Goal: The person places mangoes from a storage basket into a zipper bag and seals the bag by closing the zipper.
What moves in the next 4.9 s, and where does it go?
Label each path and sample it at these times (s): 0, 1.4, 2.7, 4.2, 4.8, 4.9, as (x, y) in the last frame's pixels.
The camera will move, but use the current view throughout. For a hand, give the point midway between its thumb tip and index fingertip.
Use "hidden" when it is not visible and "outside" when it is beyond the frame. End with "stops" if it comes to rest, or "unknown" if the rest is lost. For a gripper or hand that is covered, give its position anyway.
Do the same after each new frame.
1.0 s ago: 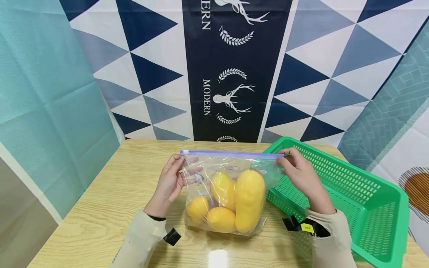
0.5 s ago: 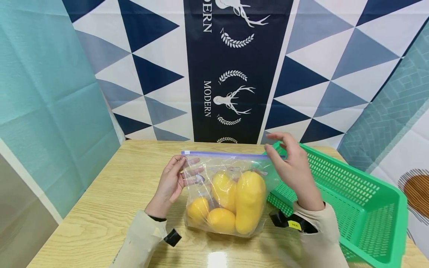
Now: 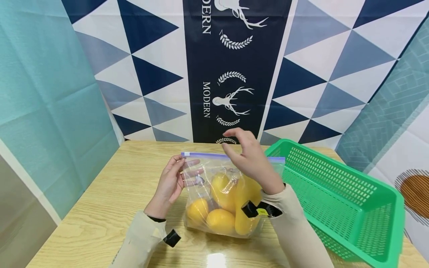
clear zipper bag of mangoes: (228, 194) (228, 195) (229, 197) (228, 201) stops
left hand: (191, 158) (191, 158) (194, 162) (198, 165) stops
right hand: (230, 140) (194, 156) (200, 158) (212, 163) (219, 167) (219, 167)

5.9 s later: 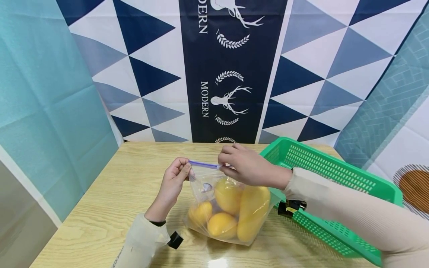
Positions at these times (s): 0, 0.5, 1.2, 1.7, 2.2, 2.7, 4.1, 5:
left hand: (198, 166) (198, 166) (196, 165) (195, 164) (195, 164) (194, 164) (192, 164) (190, 163)
right hand: (228, 170) (232, 171) (227, 169) (234, 168) (243, 168) (251, 168) (269, 170) (281, 172)

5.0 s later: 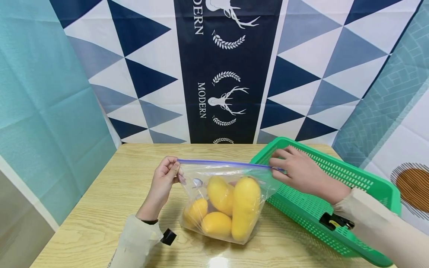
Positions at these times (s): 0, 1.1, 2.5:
clear zipper bag of mangoes: (223, 200) (210, 196) (201, 197)
left hand: (186, 164) (169, 159) (166, 162)
right hand: (278, 172) (273, 174) (242, 154)

